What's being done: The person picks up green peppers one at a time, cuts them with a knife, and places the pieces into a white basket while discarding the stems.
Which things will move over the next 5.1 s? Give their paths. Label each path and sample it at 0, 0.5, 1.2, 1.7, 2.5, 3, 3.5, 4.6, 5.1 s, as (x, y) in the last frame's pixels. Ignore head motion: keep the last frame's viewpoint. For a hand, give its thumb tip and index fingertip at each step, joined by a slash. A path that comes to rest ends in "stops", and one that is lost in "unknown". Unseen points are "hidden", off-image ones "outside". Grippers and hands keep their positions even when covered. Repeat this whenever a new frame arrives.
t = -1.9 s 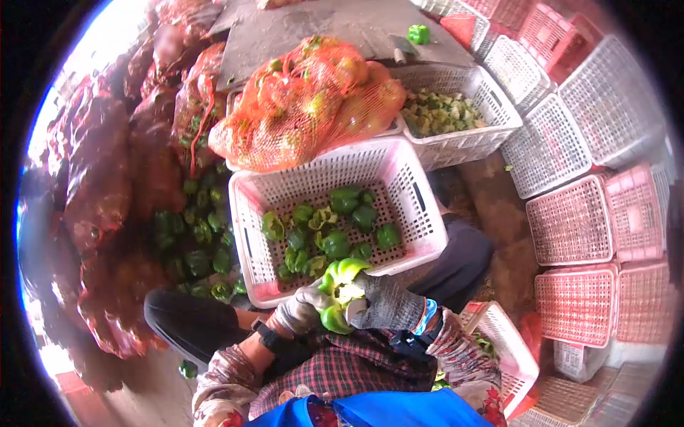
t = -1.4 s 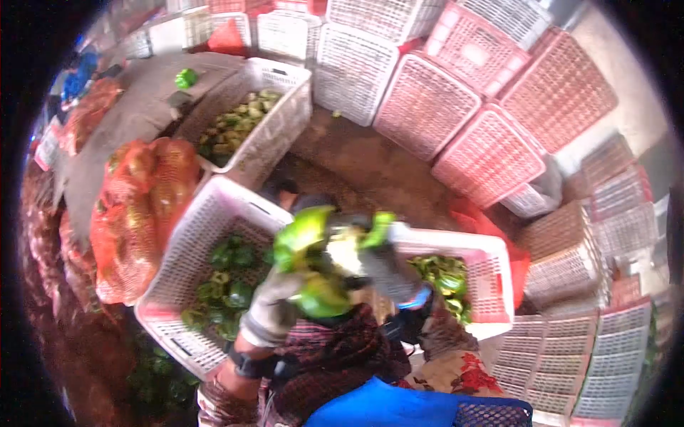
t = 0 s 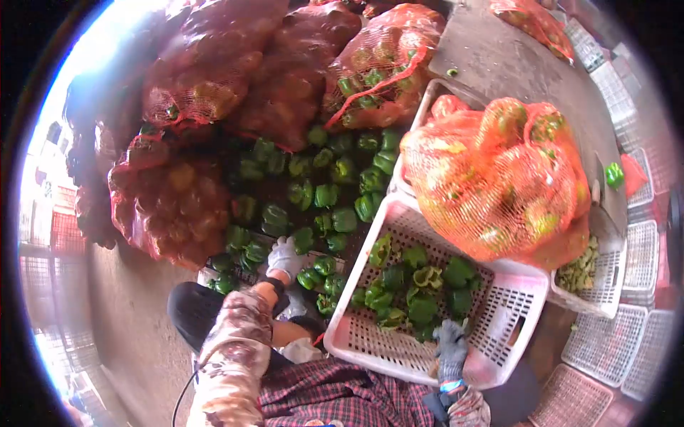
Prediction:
curved knife with wooden handle: (449, 347) (431, 332) (404, 356) (466, 372) (439, 402) (468, 382) (462, 377) (462, 380) (600, 325)
large green pepper: (275, 220) (307, 248) (403, 323) (421, 348) (432, 382) (441, 367) (451, 366) (440, 312) hidden
left hand: (304, 252)/(292, 236) (290, 215)/(268, 200) (372, 304)/(398, 295) (397, 342)/(417, 322) (414, 397)/(430, 354) (427, 369)/(443, 352) (439, 388)/(443, 326) (431, 325)/(436, 309) (211, 194)/(216, 184)
right hand: (451, 326)/(448, 328) (445, 326)/(433, 317) (414, 368)/(418, 358) (453, 384)/(461, 379) (424, 397)/(455, 363) (470, 366)/(466, 351) (439, 383)/(462, 354) (461, 370)/(466, 356) (598, 308)/(600, 299)

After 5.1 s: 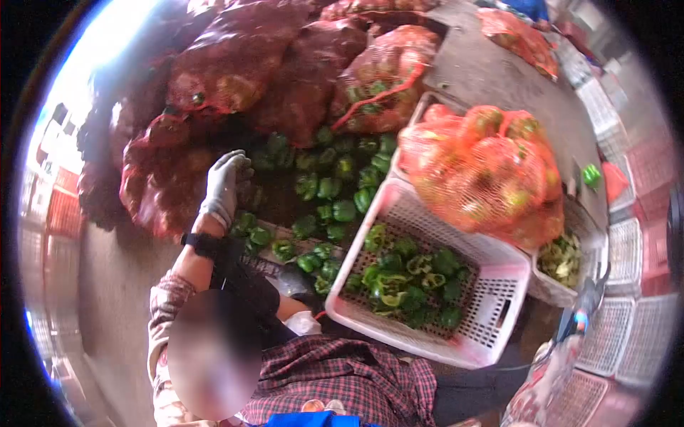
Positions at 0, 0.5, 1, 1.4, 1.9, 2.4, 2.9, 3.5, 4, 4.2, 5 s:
curved knife with wooden handle: (586, 296) (434, 332) (435, 325) (380, 238) (432, 347) (450, 352) (453, 361) (449, 357) (434, 374) (436, 384) outside
large green pepper with orange patch: (258, 196) (258, 196) (271, 198) (322, 179) (452, 304) (438, 322) (421, 311) (427, 340) (415, 353) (416, 359) outside
left hand: (242, 158)/(246, 152) (261, 206)/(245, 193) (269, 192)/(262, 192) (301, 174)/(322, 174) (441, 322)/(447, 290) (431, 315)/(437, 301) (413, 299)/(426, 292) (424, 353)/(421, 314) (404, 364)/(418, 331) (404, 367)/(424, 344) outside
right hand: (580, 279)/(582, 273) (433, 328)/(437, 320) (425, 324)/(430, 318) (367, 259)/(386, 226) (441, 329)/(449, 316) (448, 357)/(454, 356) (449, 348)/(450, 342) (445, 354)/(462, 324) (416, 367)/(443, 338) (423, 373)/(437, 341) outside

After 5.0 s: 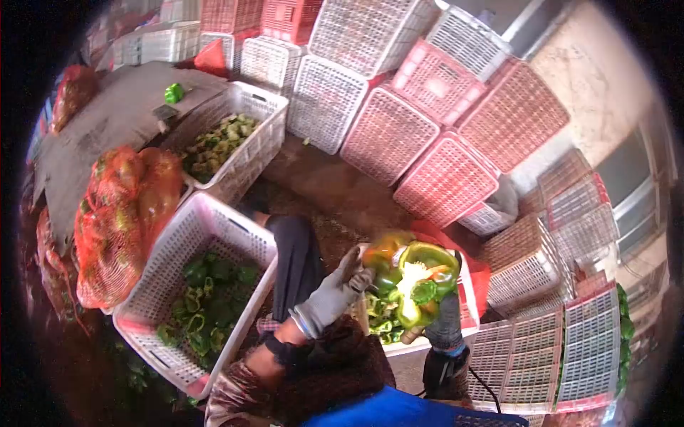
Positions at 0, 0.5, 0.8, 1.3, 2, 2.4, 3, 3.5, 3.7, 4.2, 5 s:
curved knife with wooden handle: (430, 318) (329, 310) (264, 306) (325, 296) (388, 282) (233, 293) (216, 330) (142, 342) (150, 357) (203, 314) (209, 302)
large green pepper with orange patch: (411, 280) (303, 300) (244, 312) (207, 302) hidden hidden hidden hidden hidden hidden hidden
small green pepper: hidden hidden hidden hidden hidden hidden hidden (127, 387) (150, 356) (194, 325) (197, 312)
left hand: (352, 273)/(350, 251) (313, 318)/(301, 287) (245, 326)/(237, 297) (210, 314)/(196, 309) (210, 260)/(208, 249) (114, 256)/(116, 249) outside/(173, 425) (121, 389)/(121, 381) (134, 355)/(144, 344) (193, 329)/(184, 318) (179, 327)/(172, 320)
right hand: (425, 288)/(427, 263) (304, 311)/(308, 270) (246, 319)/(235, 279) (212, 318)/(204, 285) (382, 251)/(384, 243) (219, 283)/(216, 280) (206, 339)/(209, 343) (146, 350)/(138, 344) (161, 359)/(133, 346) (204, 331)/(186, 309) (198, 312)/(193, 305)

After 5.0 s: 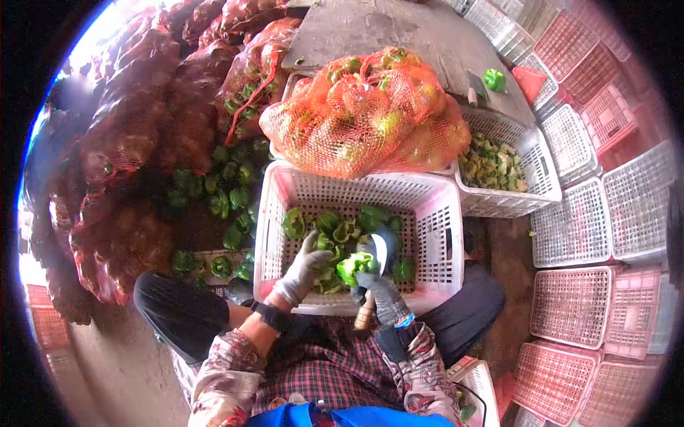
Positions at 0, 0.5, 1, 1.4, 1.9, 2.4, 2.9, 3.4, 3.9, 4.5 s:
curved knife with wooden handle: (376, 278) (365, 283) (388, 266) (373, 273) (367, 259) (346, 257) (310, 253) (368, 270) (357, 279) (361, 281)
small green pepper: (356, 269) (347, 280) (375, 270) hidden hidden hidden hidden hidden hidden hidden
small green pepper: hidden hidden hidden hidden hidden (242, 265) (288, 255) (345, 267) (342, 285) (343, 284)
left hand: (322, 251)/(322, 237) (350, 297)/(346, 278) (316, 256)/(322, 245) (411, 206)/(417, 196) (221, 221)/(222, 224) (248, 267)/(236, 259) (259, 241)/(272, 226) (324, 274)/(336, 255) (337, 289)/(336, 267) (333, 279)/(336, 270)
right hand: (360, 273)/(359, 258) (353, 299)/(351, 260) (362, 281)/(374, 266) (370, 278)/(372, 269) (361, 261)/(363, 264) (342, 260)/(342, 255) (289, 250)/(296, 232) (335, 282)/(357, 237) (342, 290)/(342, 264) (347, 280)/(344, 267)

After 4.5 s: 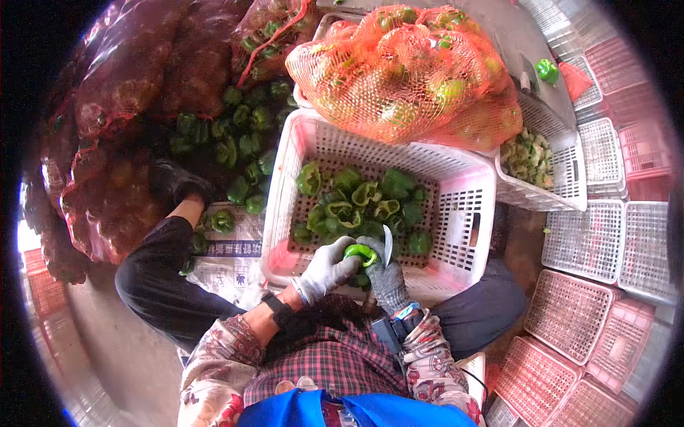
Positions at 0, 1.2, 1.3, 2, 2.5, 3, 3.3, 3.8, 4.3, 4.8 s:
curved knife with wooden handle: (385, 262) (396, 270) (436, 273) (388, 246) (308, 189) (363, 257) (367, 258) (370, 261) (375, 259) (406, 256)
small green pepper: (360, 257) (367, 255) (358, 202) hidden hidden hidden hidden hidden hidden hidden
small green pepper: (256, 204) (256, 204) (256, 204) (256, 204) (245, 176) (348, 254) (351, 255) (351, 254) (357, 247) (387, 248)
left hand: (356, 258)/(358, 246) (360, 229)/(364, 222) (359, 217)/(355, 197) (265, 199)/(248, 195) (246, 185)/(243, 160) (345, 266)/(344, 234) (348, 263)/(352, 241) (342, 241)/(349, 228) (360, 249)/(364, 238) (361, 236)/(355, 227)
right hand: (369, 259)/(368, 243) (387, 246)/(381, 252) (479, 227)/(460, 217) (378, 227)/(378, 230) (296, 199)/(302, 165) (351, 269)/(354, 252) (350, 263)/(355, 265) (366, 246)/(352, 255) (361, 254)/(363, 235) (395, 248)/(399, 239)

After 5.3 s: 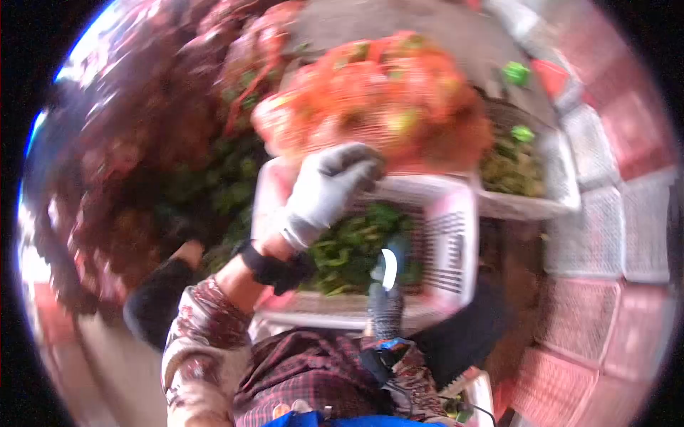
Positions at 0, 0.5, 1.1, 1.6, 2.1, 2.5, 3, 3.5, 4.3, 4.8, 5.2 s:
curved knife with wooden handle: (387, 286) (353, 283) (292, 260) (354, 284) (349, 273) (350, 294) (348, 287) (357, 311) (338, 280) (353, 288) (499, 251)
small green pepper with stem: (221, 262) (223, 260) (271, 251) (336, 279) (320, 262) (315, 263) (330, 275) (341, 303) (331, 250) (340, 293) (352, 267)
left hand: (362, 164)/(369, 154) (228, 262)/(215, 252) (267, 275)/(241, 222) (330, 284)/(334, 262) (306, 252)/(318, 242) (290, 247)/(310, 244) (314, 266)/(320, 252) (331, 279)/(337, 284) (310, 265)/(320, 245) (330, 281)/(342, 277) (338, 265)/(339, 242)
right hand: (376, 281)/(377, 271) (341, 282)/(341, 276) (273, 265)/(286, 236) (330, 288)/(345, 261) (347, 282)/(351, 280) (345, 296)/(352, 296) (328, 280)/(338, 267) (336, 303)/(340, 292) (325, 282)/(334, 259) (341, 289)/(339, 290) (532, 203)/(517, 204)

